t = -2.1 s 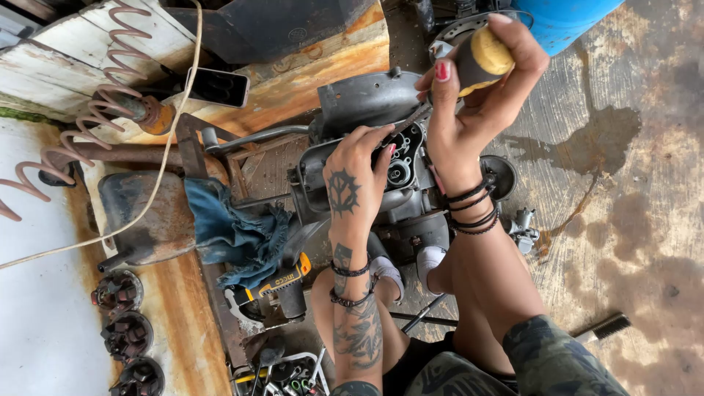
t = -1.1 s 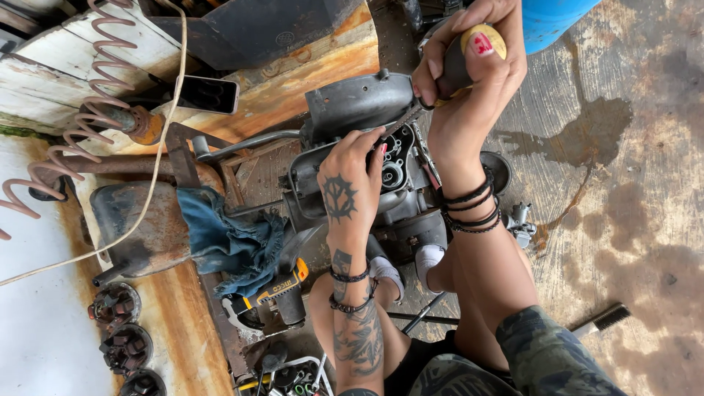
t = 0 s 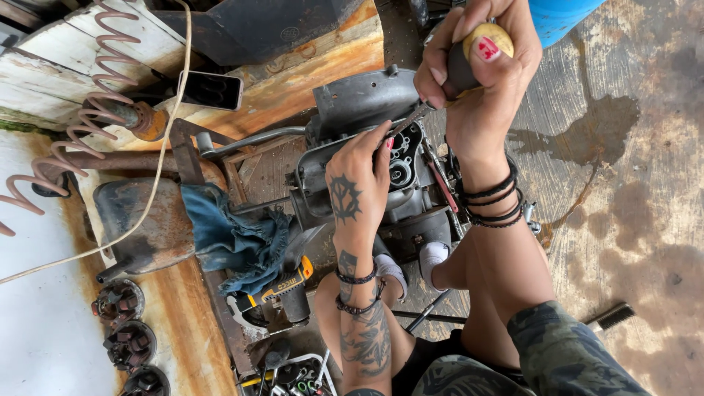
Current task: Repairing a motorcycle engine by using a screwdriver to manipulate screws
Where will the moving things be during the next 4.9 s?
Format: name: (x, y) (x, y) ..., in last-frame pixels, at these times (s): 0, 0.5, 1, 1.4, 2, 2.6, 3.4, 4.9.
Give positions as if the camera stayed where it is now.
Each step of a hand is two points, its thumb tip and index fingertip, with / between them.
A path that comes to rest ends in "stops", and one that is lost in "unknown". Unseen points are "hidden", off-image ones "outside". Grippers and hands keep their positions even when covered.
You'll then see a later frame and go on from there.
yellow and black screwdriver: (462, 69) (471, 76) (471, 74) (466, 76) (459, 82) (467, 83) (481, 76) (473, 67)
left hand: (387, 139)/(391, 123) (390, 138)/(395, 124) (395, 140)/(391, 125) (392, 140)/(391, 125) (393, 141)/(390, 125) (386, 146)/(389, 124) (380, 145)/(382, 128) (398, 196)/(358, 132)
right hand: (471, 48)/(470, 36) (485, 49)/(470, 55) (484, 46)/(467, 50) (487, 46)/(463, 54) (473, 45)/(446, 71) (478, 57)/(460, 82) (512, 34)/(473, 68) (555, 7)/(475, 43)

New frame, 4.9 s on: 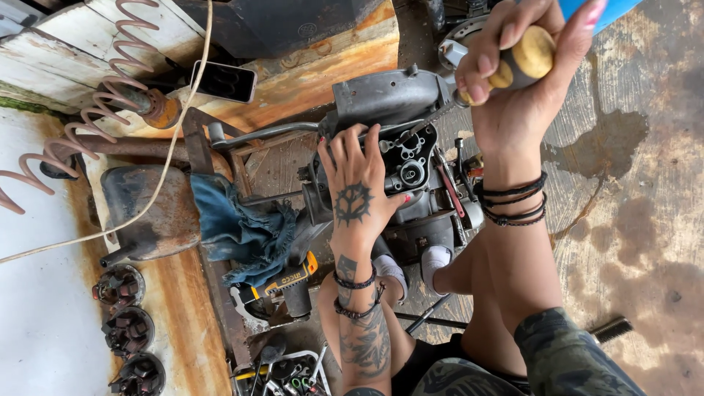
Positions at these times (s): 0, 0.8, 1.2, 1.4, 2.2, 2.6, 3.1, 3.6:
yellow and black screwdriver: (506, 68) (463, 85) (457, 78) (450, 75) (462, 69) (466, 68) (486, 68) (486, 79)
right hand: (597, 12)/(508, 45) (474, 95)/(450, 75) (479, 65)/(472, 46) (473, 67)/(445, 46) (514, 37)/(464, 49) (482, 43)/(471, 37) (493, 56)/(495, 36) (493, 71)/(491, 53)

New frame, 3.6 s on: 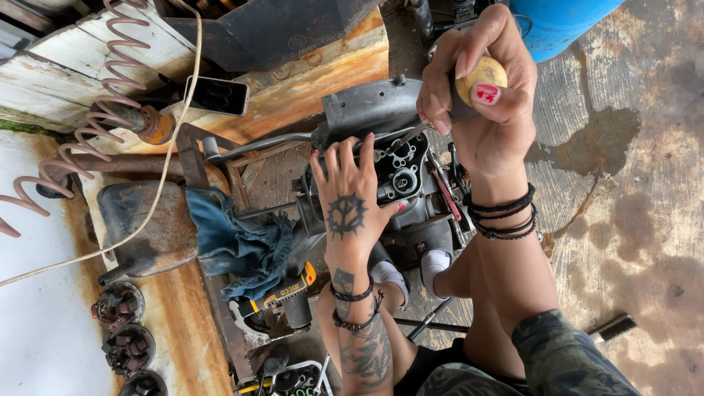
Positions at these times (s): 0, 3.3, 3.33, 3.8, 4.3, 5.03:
yellow and black screwdriver: (464, 96) hidden hidden hidden (482, 101) (473, 74)
left hand: (402, 202)/(370, 139) (392, 180)/(371, 136) (391, 179)/(371, 136) (388, 175)/(371, 138) (382, 176)/(371, 138) (412, 200)/(375, 134)

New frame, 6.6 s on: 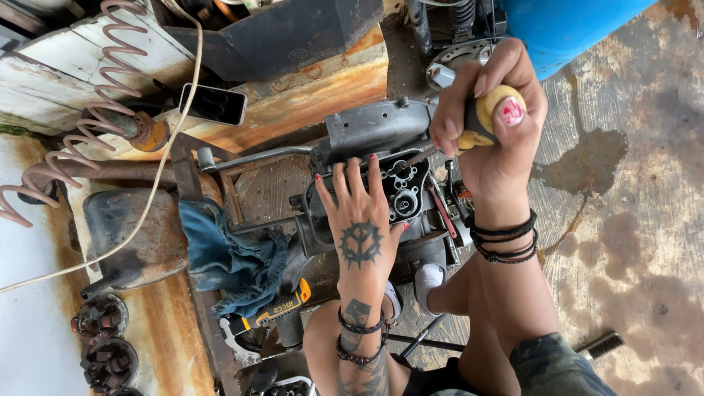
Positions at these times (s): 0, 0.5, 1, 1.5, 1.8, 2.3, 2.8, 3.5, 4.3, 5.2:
yellow and black screwdriver: (480, 123) (478, 137) (489, 118) (499, 139) (481, 131) (481, 124) (488, 153) (452, 131) (437, 115) (493, 118)
right hand: (499, 109)/(486, 95) (499, 124)/(483, 116) (530, 73)/(502, 92) (498, 130)/(497, 139) (499, 109)/(496, 97) (559, 77)/(483, 109) (552, 132)/(486, 137) (507, 116)/(455, 102) (460, 128)/(455, 75) (525, 98)/(510, 88)

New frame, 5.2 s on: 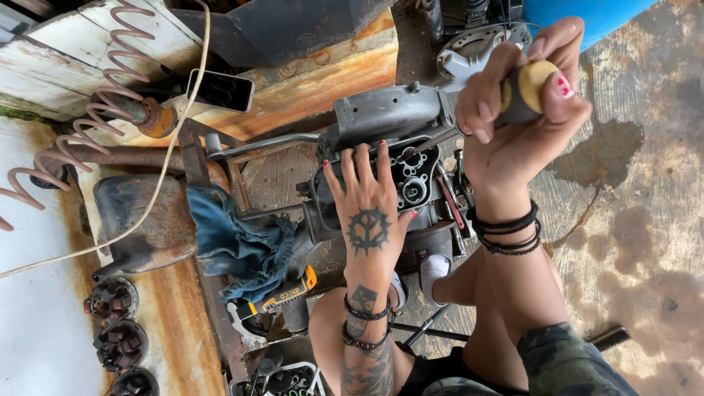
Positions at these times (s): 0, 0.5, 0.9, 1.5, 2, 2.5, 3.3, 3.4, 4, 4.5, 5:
yellow and black screwdriver: (513, 99) (482, 99) (484, 101) (478, 95) (470, 83) (476, 92) (469, 91) (468, 93) (487, 102) (495, 100) (468, 95)
right hand: (548, 77)/(532, 66) (533, 79)/(492, 64) (535, 73)/(504, 82) (508, 87)/(506, 51) (530, 63)/(485, 51) (492, 68)/(496, 57) (524, 73)/(484, 73) (523, 74)/(488, 78) (516, 83)/(508, 77) (516, 89)/(524, 70) (506, 85)/(477, 65)

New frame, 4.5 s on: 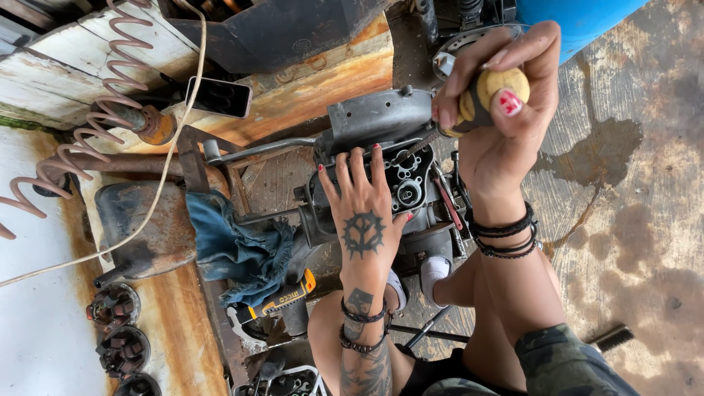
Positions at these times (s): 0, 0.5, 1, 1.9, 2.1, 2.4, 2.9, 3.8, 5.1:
yellow and black screwdriver: (477, 103) (451, 98) (454, 107) (468, 95) (455, 97) (443, 95) (453, 94) (460, 99) (467, 103)
right hand: (496, 92)/(505, 73) (486, 88)/(459, 69) (498, 84)/(461, 88) (473, 98)/(487, 65) (473, 103)/(474, 61) (468, 101)/(459, 59) (497, 83)/(469, 75) (454, 117)/(471, 73) (488, 107)/(470, 83)

